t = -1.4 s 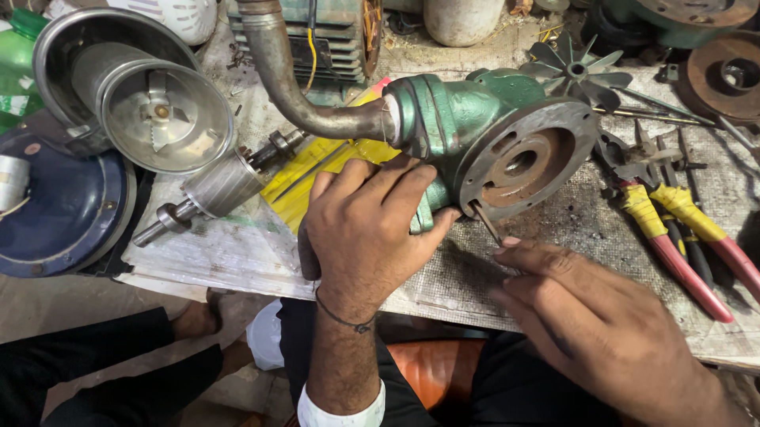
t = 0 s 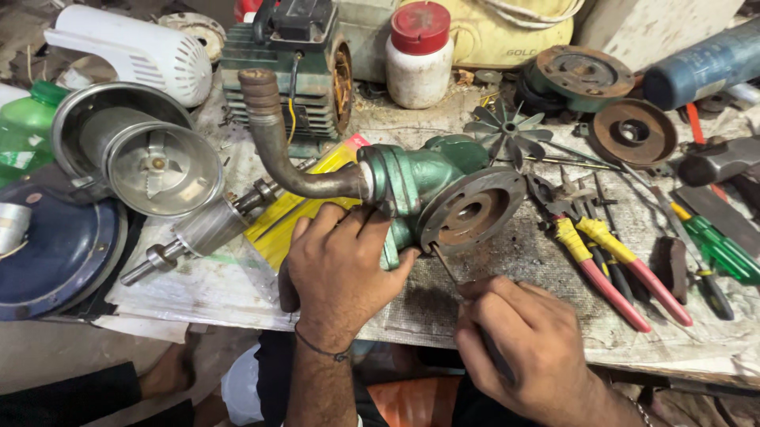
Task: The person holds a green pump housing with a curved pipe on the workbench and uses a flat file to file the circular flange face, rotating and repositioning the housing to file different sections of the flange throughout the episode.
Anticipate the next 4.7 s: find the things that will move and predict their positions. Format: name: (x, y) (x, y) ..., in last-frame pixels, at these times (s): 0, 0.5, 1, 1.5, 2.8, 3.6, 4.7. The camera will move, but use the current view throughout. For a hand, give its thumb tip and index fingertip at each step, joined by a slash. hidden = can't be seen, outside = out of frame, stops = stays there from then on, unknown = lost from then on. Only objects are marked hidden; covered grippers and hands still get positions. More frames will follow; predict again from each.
green pump housing with curved pipe: (425, 190) (423, 187) (426, 185) (425, 184) (421, 182) (422, 180) (417, 177)
thin metal file with dark handle: (458, 286) (463, 289) (464, 291) (464, 291) (461, 293) (454, 275) (474, 305)
right hand: (468, 324)/(478, 318) (467, 321)/(479, 311) (457, 309)/(469, 302) (456, 312)/(468, 302) (465, 323)/(477, 313) (473, 326)/(480, 320) (483, 348)/(498, 341)

